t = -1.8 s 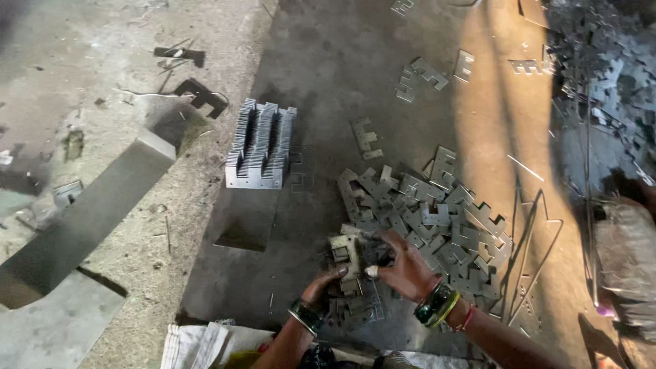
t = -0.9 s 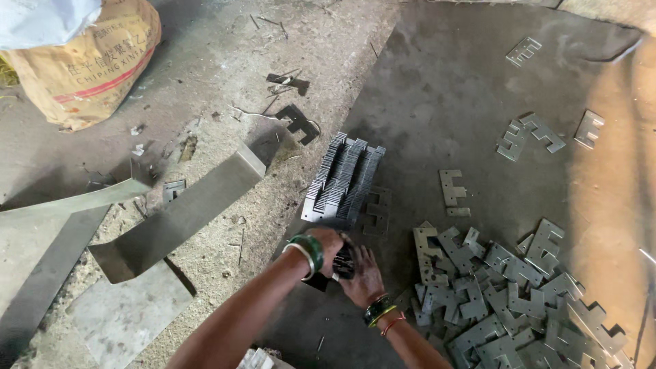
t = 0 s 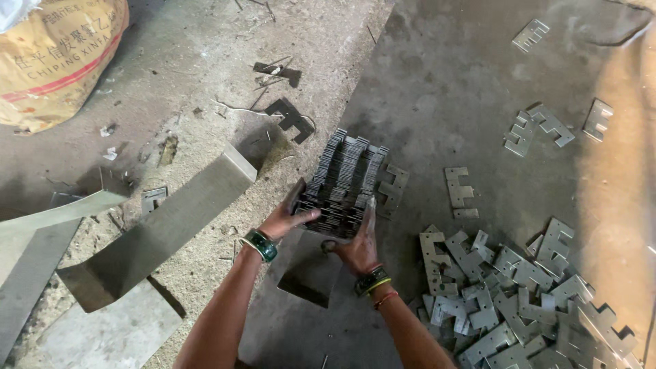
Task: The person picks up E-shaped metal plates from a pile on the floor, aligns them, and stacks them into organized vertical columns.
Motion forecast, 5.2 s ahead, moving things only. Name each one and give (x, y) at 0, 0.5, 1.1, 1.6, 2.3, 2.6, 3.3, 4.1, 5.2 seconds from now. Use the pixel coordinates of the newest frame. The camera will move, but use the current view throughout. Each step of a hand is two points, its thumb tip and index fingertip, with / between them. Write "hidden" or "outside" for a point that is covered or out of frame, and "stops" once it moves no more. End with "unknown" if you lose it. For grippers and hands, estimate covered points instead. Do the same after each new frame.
bunch of E-shaped metal plates: hidden hidden hidden hidden (376, 173) (377, 175) (454, 318) (439, 365) outside
left hand: (319, 213)/(301, 177) (299, 186)/(301, 180) (323, 181)/(300, 162) (407, 238)/(396, 208) (375, 189)/(363, 176) (386, 193)/(358, 169) (474, 288)/(459, 283) (457, 337)/(456, 334) outside/(439, 352)
right hand: (324, 241)/(368, 197) (327, 234)/(369, 195) (351, 236)/(380, 188) outside/(587, 340) outside (551, 352)/(550, 323) outside/(572, 359) outside outside

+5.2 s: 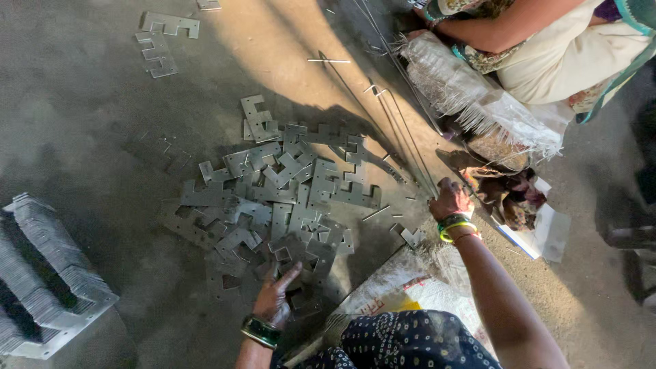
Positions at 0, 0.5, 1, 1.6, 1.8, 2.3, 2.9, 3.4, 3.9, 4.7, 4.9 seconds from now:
bunch of E-shaped metal plates: (302, 273) (294, 267) (293, 261) (278, 280) (277, 287) (274, 280) (271, 284) (271, 286) (268, 275) (274, 291) (279, 283)
bent metal wire rods: (407, 147) (430, 161) stops
left hand: (294, 268)/(291, 255) (296, 280)/(288, 259) (305, 271)/(299, 255) (259, 267)/(267, 260) (249, 272)/(263, 268) (224, 269)/(255, 256) (226, 277)/(262, 258) (233, 272)/(269, 261) (218, 278)/(260, 256) (227, 272)/(268, 259) (226, 276)/(265, 261)
right hand: (431, 200)/(437, 182) (353, 203)/(349, 184) (341, 239)/(332, 221) (324, 190)/(341, 172) (323, 181)/(345, 161) (301, 211)/(298, 191) (321, 182)/(309, 167) (283, 198)/(277, 168) (289, 237)/(297, 212) (323, 253)/(317, 242) (336, 248)/(325, 235)

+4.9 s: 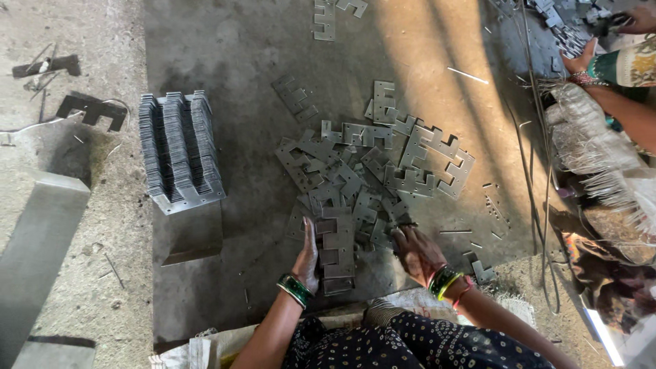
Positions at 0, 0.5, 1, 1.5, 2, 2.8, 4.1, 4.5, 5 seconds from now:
bunch of E-shaped metal plates: (336, 251) (327, 252) (318, 257) (320, 255) (308, 258) (330, 244) (349, 241) (349, 231) (342, 232)
E-shaped metal plate: (457, 174) (457, 174) (457, 174) (457, 174) (457, 174) (457, 174) (453, 187) hidden hidden
left hand: (300, 222)/(330, 228) (298, 225)/(330, 230) (289, 232)/(313, 237) (286, 233)/(300, 230) (280, 233)/(287, 229) (327, 237)/(334, 232) (340, 226)/(348, 225) (341, 214)/(354, 216) (335, 214)/(344, 213)
right hand: (398, 247)/(394, 230) (390, 225)/(362, 215) (379, 218)/(366, 213) (393, 245)/(384, 220) (388, 245)/(379, 229) (409, 206)/(398, 183) (452, 187)/(463, 181) (414, 168)/(437, 156) (425, 175)/(443, 167)

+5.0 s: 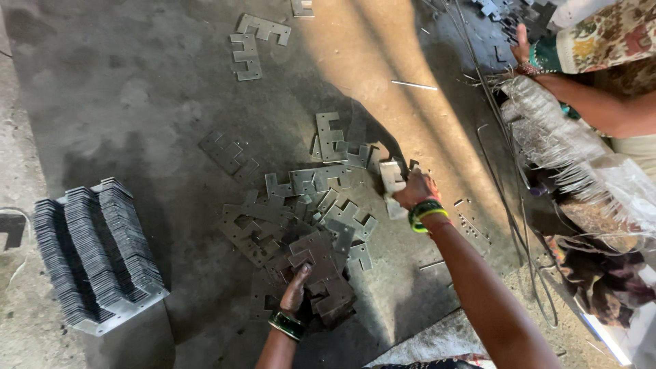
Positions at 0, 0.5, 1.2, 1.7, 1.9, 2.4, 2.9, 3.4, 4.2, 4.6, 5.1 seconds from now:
bunch of E-shaped metal plates: (319, 279) (326, 282) (332, 279) (307, 296) (298, 301) (278, 295) (200, 286) (156, 301) (127, 312) hidden hidden
E-shaped metal plate: (330, 136) (330, 136) (330, 136) (329, 141) (341, 188) hidden hidden hidden hidden hidden hidden
left hand: (306, 264)/(318, 255) (309, 262)/(330, 263) (308, 270)/(318, 259) (300, 281)/(312, 274) (293, 284)/(303, 276) (274, 298)/(280, 277) (199, 317)/(190, 282) (153, 336)/(68, 304) (156, 311)/(87, 291) (265, 239)/(230, 230) (253, 226)/(206, 228)
right hand: (394, 195)/(410, 181) (369, 208)/(366, 179) (377, 220)/(361, 194) (334, 162)/(335, 146) (360, 198)/(354, 177) (291, 297)/(287, 259) (200, 309)/(176, 279) (199, 299)/(173, 272) (307, 200)/(281, 179) (379, 199)/(392, 183) (374, 206)/(374, 191)

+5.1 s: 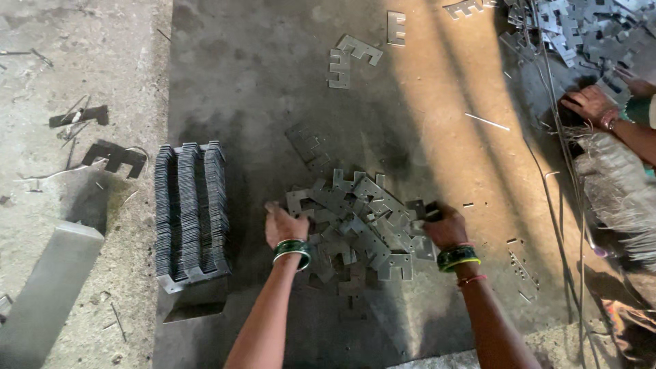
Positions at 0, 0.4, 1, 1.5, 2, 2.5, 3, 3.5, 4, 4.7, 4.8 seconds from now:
bunch of E-shaped metal plates: (298, 203) (300, 206) (264, 263) (320, 277) (307, 282) (311, 291) (313, 292) (298, 298) stops
left hand: (309, 214)/(268, 206) (310, 216)/(282, 203) (248, 246)/(262, 237) (312, 256)/(320, 253) (304, 275)/(294, 270) (310, 278)/(308, 272) (287, 277)/(314, 274) (291, 283)/(295, 278) (291, 284)/(303, 277) (301, 287)/(298, 286) (302, 289)/(291, 288)
right hand: (421, 226)/(425, 212) (369, 252)/(377, 221) (384, 249)/(383, 234) (392, 256)/(382, 239) (369, 258)/(355, 232) (360, 241)/(341, 222) (323, 269)/(331, 235) (349, 219)/(346, 203) (350, 251)/(354, 224) (340, 234)/(357, 214) (332, 228)/(351, 194)

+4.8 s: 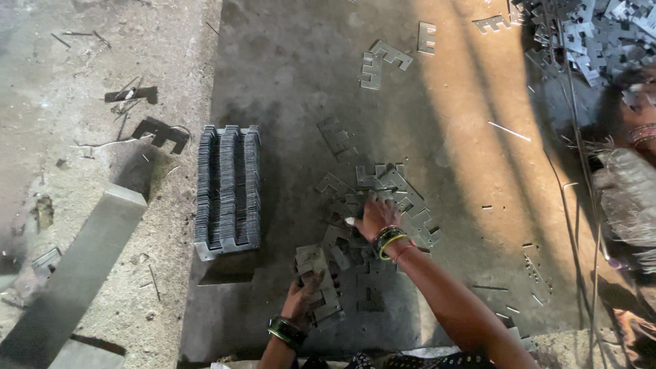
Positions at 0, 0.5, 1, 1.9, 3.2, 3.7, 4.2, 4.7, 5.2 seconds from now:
bunch of E-shaped metal plates: (318, 283) (311, 279) (309, 283) (317, 284) (297, 284) (293, 286) (299, 289) (311, 287) (318, 286)
left hand: (318, 274)/(306, 274) (280, 256)/(316, 255) (278, 262)/(309, 262) (285, 265)/(307, 264) (265, 269)/(288, 264) (270, 272)/(292, 267) (283, 275)/(299, 274) (274, 270)/(301, 268) (296, 270)/(323, 269)
right hand: (352, 219)/(372, 189) (347, 265)/(333, 235) (375, 230)/(374, 218) (369, 256)/(349, 236) (341, 261)/(320, 249) (346, 253)/(337, 249) (344, 230)/(361, 208) (361, 266)/(361, 239) (377, 273)/(384, 247)

